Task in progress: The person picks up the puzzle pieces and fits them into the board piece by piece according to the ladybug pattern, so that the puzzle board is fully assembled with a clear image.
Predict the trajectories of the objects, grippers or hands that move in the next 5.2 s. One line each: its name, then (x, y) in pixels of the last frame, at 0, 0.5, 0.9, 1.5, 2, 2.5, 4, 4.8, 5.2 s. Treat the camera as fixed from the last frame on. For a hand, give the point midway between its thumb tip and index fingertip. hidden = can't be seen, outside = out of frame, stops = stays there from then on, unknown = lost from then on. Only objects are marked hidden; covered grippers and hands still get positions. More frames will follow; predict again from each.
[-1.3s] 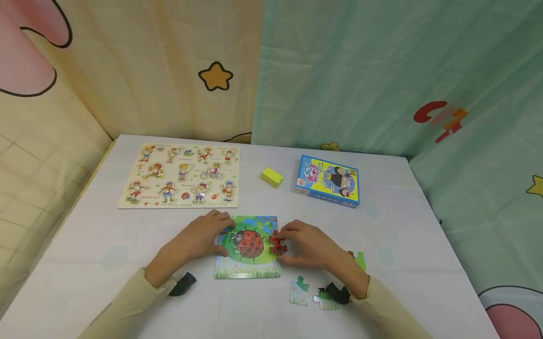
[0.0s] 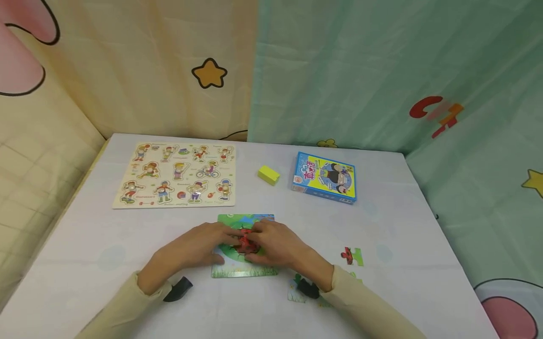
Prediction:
red and green puzzle piece: (353, 256) (353, 256) (353, 256) (353, 256) (353, 256) (353, 256) (354, 256) (339, 245) (315, 238)
right hand: (244, 250) (243, 251) (246, 249) (246, 248) (246, 247) (255, 246) (354, 257) (340, 251) (318, 244)

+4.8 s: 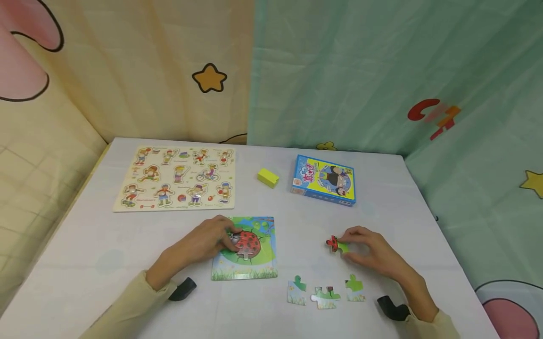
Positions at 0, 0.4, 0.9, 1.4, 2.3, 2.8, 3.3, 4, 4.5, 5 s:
ladybug puzzle board: (244, 248) (244, 248) (244, 248) (244, 248) (244, 248) (245, 247) (253, 240) (266, 233) stops
red and green puzzle piece: (338, 246) (314, 239) (284, 237) (264, 244) (260, 243) (259, 243) (276, 225) stops
left hand: (228, 250) (229, 250) (229, 250) (230, 250) (233, 251) (245, 251) (255, 246) (267, 239) (259, 232) (252, 231)
right hand: (339, 253) (317, 246) (287, 245) (269, 251) (262, 252) (262, 251) (269, 243) (282, 237) (285, 244) (292, 292)

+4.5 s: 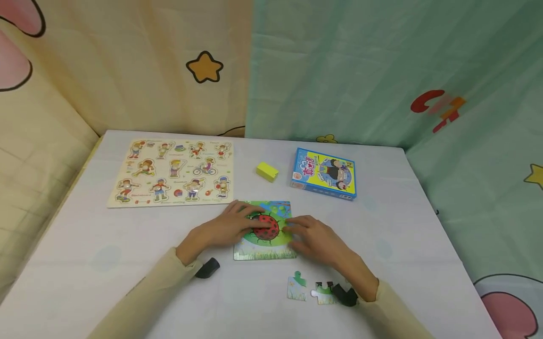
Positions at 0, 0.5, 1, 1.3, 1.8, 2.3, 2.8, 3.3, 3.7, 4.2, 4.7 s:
pale blue and dark green corner puzzle piece: (297, 287) (296, 286) (296, 288) (297, 288) (295, 283) (279, 266) (256, 252) (247, 247) stops
right hand: (285, 240) (292, 290) (292, 296) (294, 292) (295, 289) (281, 275) (259, 259) (250, 252) stops

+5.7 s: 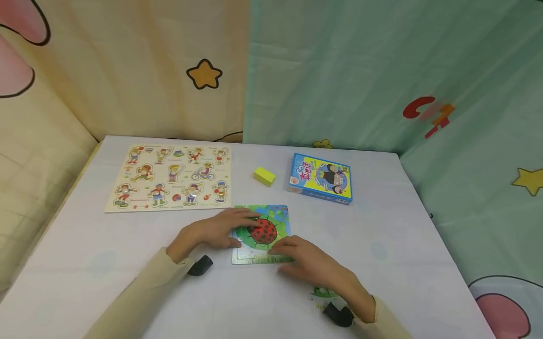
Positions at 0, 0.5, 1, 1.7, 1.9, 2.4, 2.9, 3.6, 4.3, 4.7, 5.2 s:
grass puzzle piece with dark-tipped tabs: (323, 297) (323, 297) (324, 290) (309, 269) (300, 261) (275, 249) (262, 250) stops
left hand: (248, 237) (248, 236) (248, 239) (239, 251) (238, 256) (238, 258) (238, 259) (242, 259) (244, 259) stops
right hand: (272, 265) (312, 289) (321, 295) (309, 276) (301, 269) (278, 255) (265, 255) (264, 255) (266, 256) (272, 259) (321, 271)

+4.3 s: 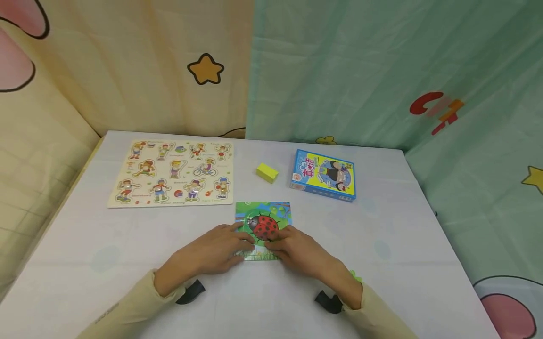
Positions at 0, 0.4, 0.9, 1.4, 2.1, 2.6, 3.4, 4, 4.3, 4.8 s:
light green corner puzzle piece: (356, 277) (356, 277) (356, 277) (356, 277) (354, 284) (352, 282) (308, 256) (287, 248) (284, 247) (282, 248)
right hand: (267, 253) (273, 257) (323, 269) (354, 283) (354, 285) (351, 285) (308, 263) (287, 253) (282, 252) (281, 252)

